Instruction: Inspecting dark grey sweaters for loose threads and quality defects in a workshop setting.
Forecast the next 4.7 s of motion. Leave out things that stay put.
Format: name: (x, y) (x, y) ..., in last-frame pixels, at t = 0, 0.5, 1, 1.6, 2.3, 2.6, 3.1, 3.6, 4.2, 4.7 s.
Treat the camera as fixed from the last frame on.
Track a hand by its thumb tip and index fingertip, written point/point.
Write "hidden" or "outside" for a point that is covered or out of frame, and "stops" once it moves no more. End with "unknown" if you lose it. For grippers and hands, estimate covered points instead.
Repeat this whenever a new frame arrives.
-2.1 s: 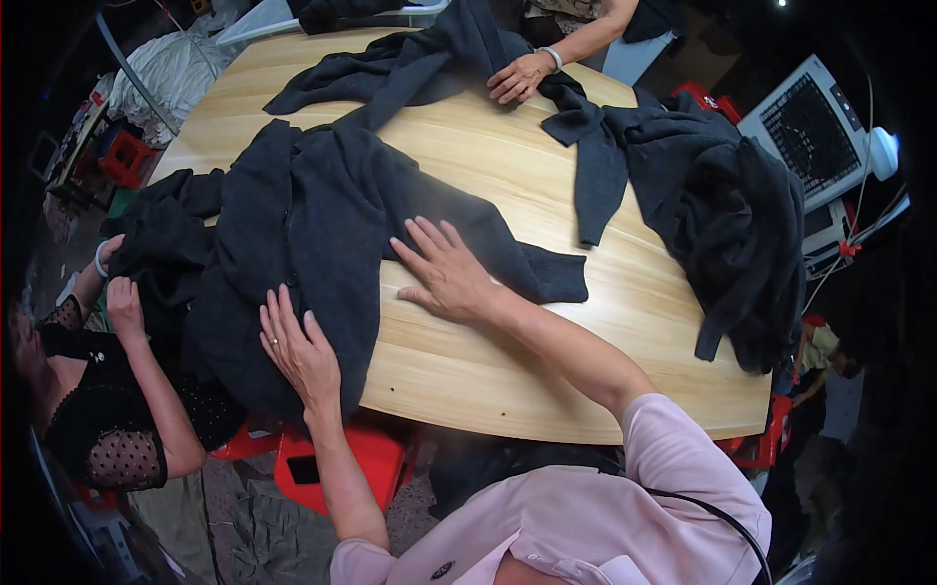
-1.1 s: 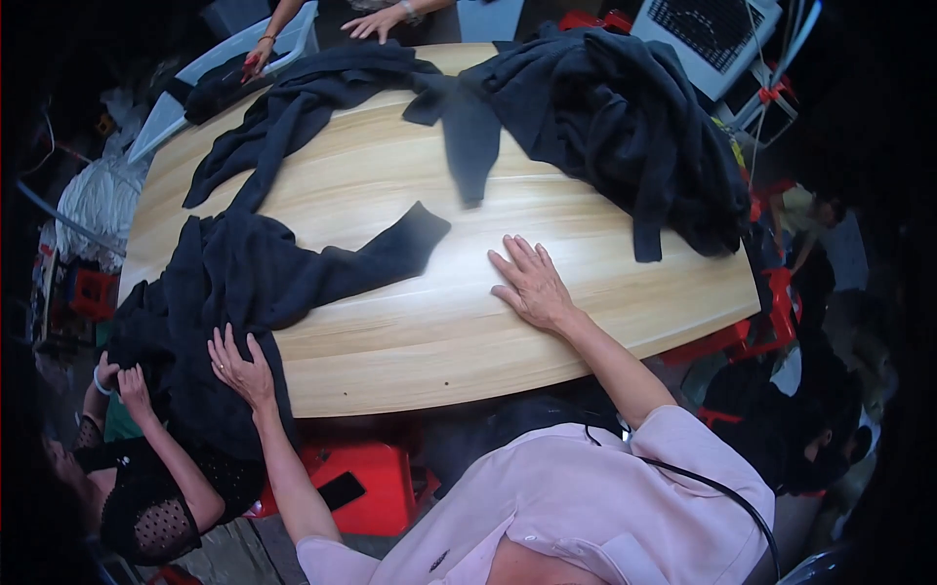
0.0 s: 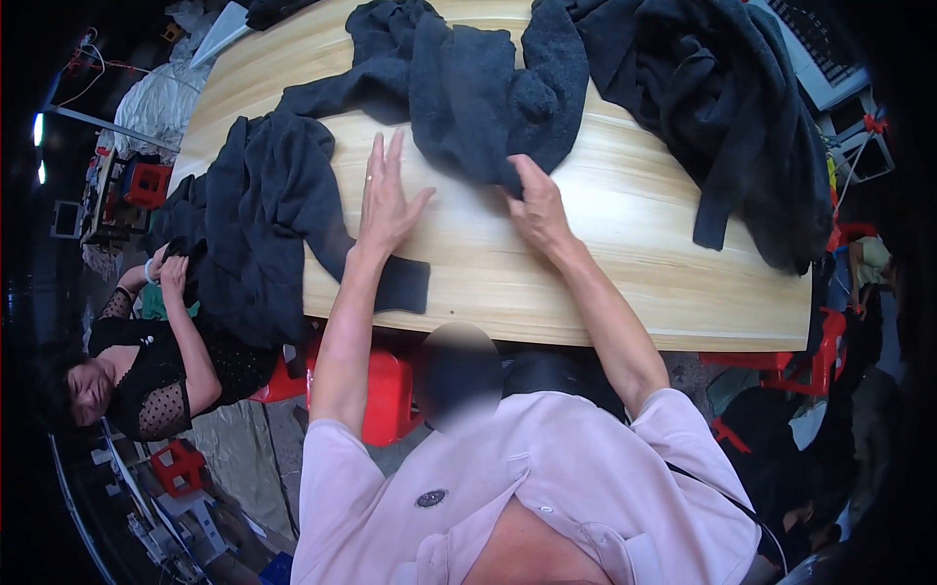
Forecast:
dark grey buttoned sweater: (468, 95) (550, 226) (544, 265) (552, 264) (593, 308) (583, 301) (541, 152) (544, 237) (553, 230) (545, 228)
left hand: (430, 187)/(403, 134) (483, 242)/(489, 222) (549, 393)/(540, 372) (517, 246)/(532, 244) (570, 256)/(571, 222) (584, 252)/(586, 230) (434, 244)/(418, 226) (467, 316)/(474, 299) (553, 243)/(566, 224) (447, 193)/(454, 190)
right hand: (503, 187)/(508, 164) (737, 249)/(722, 241) (717, 262)/(757, 254) (610, 335)/(621, 319) (736, 353)/(734, 344) (685, 300)/(695, 284) (705, 241)/(712, 219) (689, 304)/(718, 260) (597, 282)/(609, 284) (705, 239)/(702, 235)

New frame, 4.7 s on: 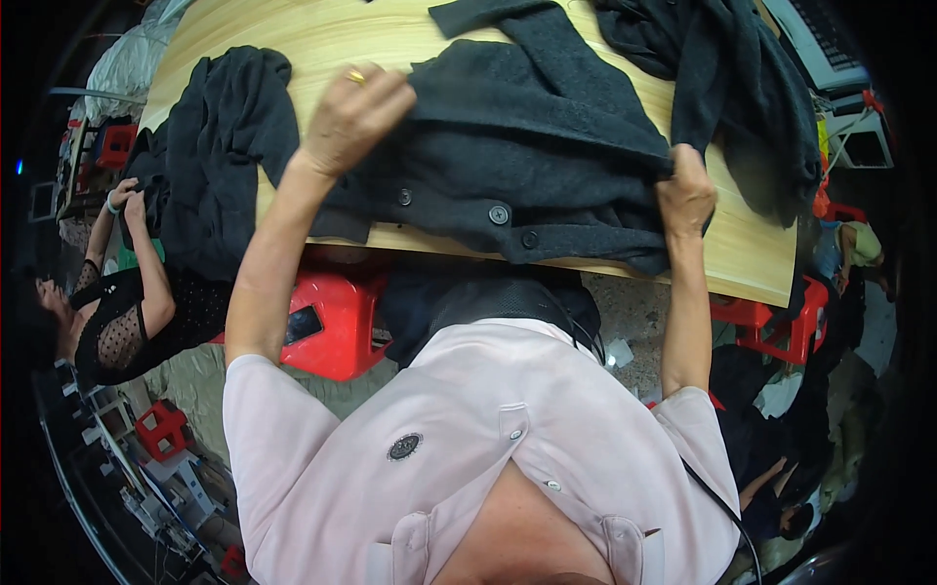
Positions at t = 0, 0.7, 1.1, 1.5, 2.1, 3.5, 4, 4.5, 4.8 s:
dark grey buttoned sweater: (512, 154) (525, 158) (491, 152) (507, 156) (508, 152) (455, 153) (479, 140) (498, 137) (503, 123)
left hand: (395, 100)/(402, 96) (366, 140)/(385, 120) (549, 265)/(519, 230) (374, 218)/(370, 188) (402, 170)/(375, 158) (370, 174)/(369, 144) (367, 143)/(371, 127) (352, 141)/(365, 137) (378, 136)/(376, 121)
right hand: (680, 167)/(676, 160) (550, 249)/(560, 232) (647, 231)/(649, 232) (654, 206)/(658, 203) (671, 186)/(682, 179) (466, 123)/(456, 111) (411, 191)/(390, 167) (404, 178)/(401, 166) (402, 176)/(392, 167)

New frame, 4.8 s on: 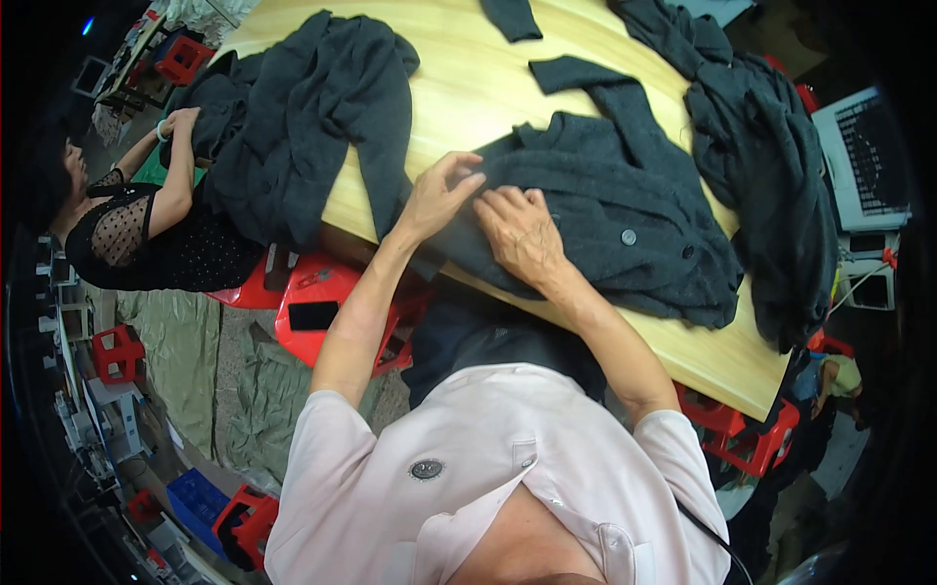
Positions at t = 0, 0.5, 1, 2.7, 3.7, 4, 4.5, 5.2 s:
dark grey buttoned sweater: (593, 212) (603, 218) (599, 220) (599, 216) (595, 217) (603, 217) (609, 222) (598, 220)
left hand: (475, 178)/(477, 162) (468, 209)/(473, 186) (473, 172)/(467, 163) (472, 223)/(471, 209) (505, 213)/(499, 208) (535, 197)/(537, 196) (539, 214)/(534, 208) (542, 213)/(537, 211)
right hand: (489, 225)/(484, 214) (480, 226)/(474, 215) (488, 219)/(484, 207) (486, 221)/(496, 224) (542, 238)/(543, 225) (549, 234)/(544, 227) (551, 239)/(550, 234) (549, 238)/(552, 235)

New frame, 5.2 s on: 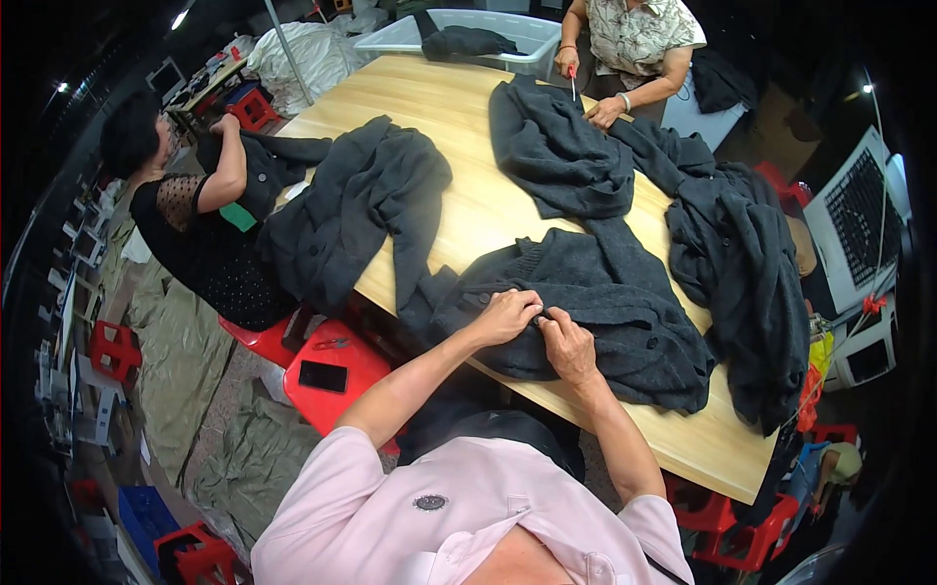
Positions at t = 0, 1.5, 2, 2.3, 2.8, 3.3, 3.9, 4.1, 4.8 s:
dark grey buttoned sweater: (586, 314) (565, 311) (569, 311) (573, 309) (574, 315) (589, 319) (589, 320) (585, 319) (575, 310)
left hand: (539, 307)/(535, 306) (543, 336)/(542, 329) (524, 328)/(530, 322) (507, 335)/(518, 325) (476, 318)/(478, 304) (561, 327)/(575, 308) (556, 319)/(570, 306) (560, 318)/(570, 313) (569, 347)/(573, 338)
right hand: (543, 327)/(545, 324) (553, 336)/(552, 336) (545, 326)/(548, 316) (588, 338)/(597, 336) (559, 356)/(564, 341) (568, 353)/(571, 336) (568, 353)/(572, 346) (569, 354)/(572, 347) (578, 351)/(580, 352)

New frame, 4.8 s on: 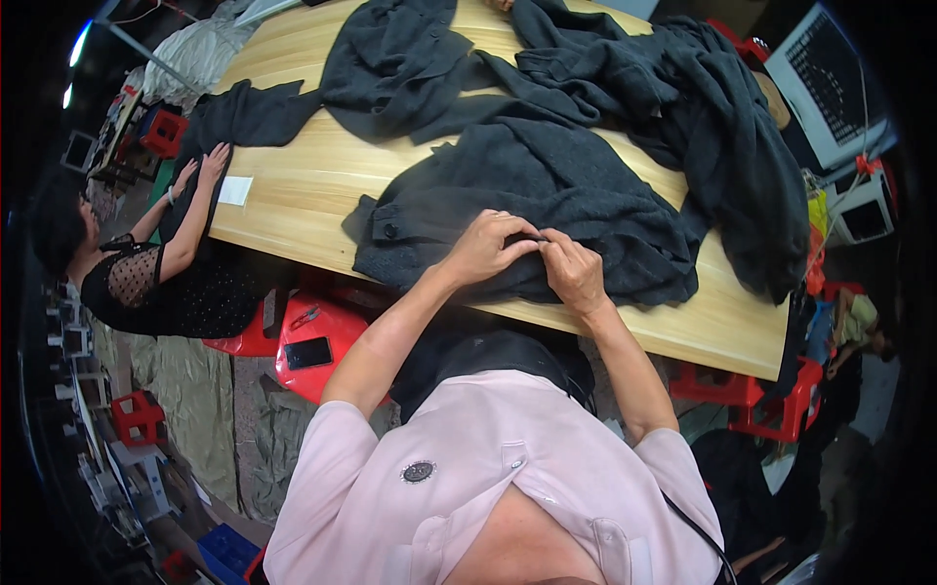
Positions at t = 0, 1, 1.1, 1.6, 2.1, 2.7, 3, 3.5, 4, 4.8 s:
dark grey buttoned sweater: (527, 205) (547, 217) (548, 214) (548, 214) (547, 209) (521, 210) (530, 216) (521, 214) (521, 211) (542, 229)
left hand: (532, 247)/(534, 235) (531, 243)/(536, 232) (545, 239)/(554, 225) (589, 236)/(602, 229) (589, 253)/(591, 247) (591, 279)/(586, 263) (588, 274)/(586, 266) (589, 273)/(594, 268) (455, 255)/(452, 249) (480, 293)/(482, 240)
right hand: (544, 248)/(546, 249) (595, 262)/(600, 257) (594, 262)/(600, 253) (596, 256)/(594, 246) (596, 272)/(598, 264) (600, 273)/(606, 277) (598, 274)/(605, 275) (608, 277)/(612, 263) (637, 273)/(641, 260) (620, 262)/(659, 242)

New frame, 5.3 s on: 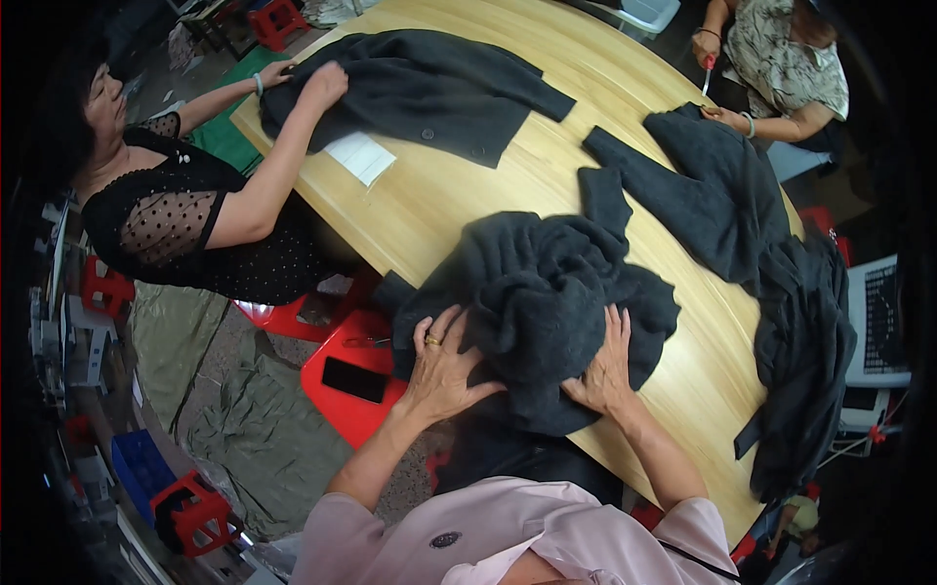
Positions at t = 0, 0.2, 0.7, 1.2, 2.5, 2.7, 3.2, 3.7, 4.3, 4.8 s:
dark grey buttoned sweater: (542, 307) (505, 258) (499, 136) (508, 112) (537, 129) stops
dark grey buttoned sweater: (714, 183) (714, 183) (714, 183) (714, 183) (714, 183) (714, 183) (714, 183) (681, 171) (683, 185) (671, 220)
left hand: (506, 385)/(491, 341) (496, 333)/(469, 289) (456, 215)/(407, 173) (481, 162)/(455, 126) (499, 207)/(482, 158) (501, 210)/(480, 160) (504, 205)/(481, 156) (505, 208)/(500, 165) (638, 210)/(654, 189) (591, 244)/(603, 245)
right hand: (559, 377)/(583, 340) (547, 297)/(556, 250) (541, 105)/(535, 78) (592, 268)/(608, 227) (642, 272)/(680, 253) (655, 269)/(694, 257) (663, 278)/(691, 271) (684, 252)/(697, 245) (698, 284)/(719, 266) (721, 285)/(731, 286)

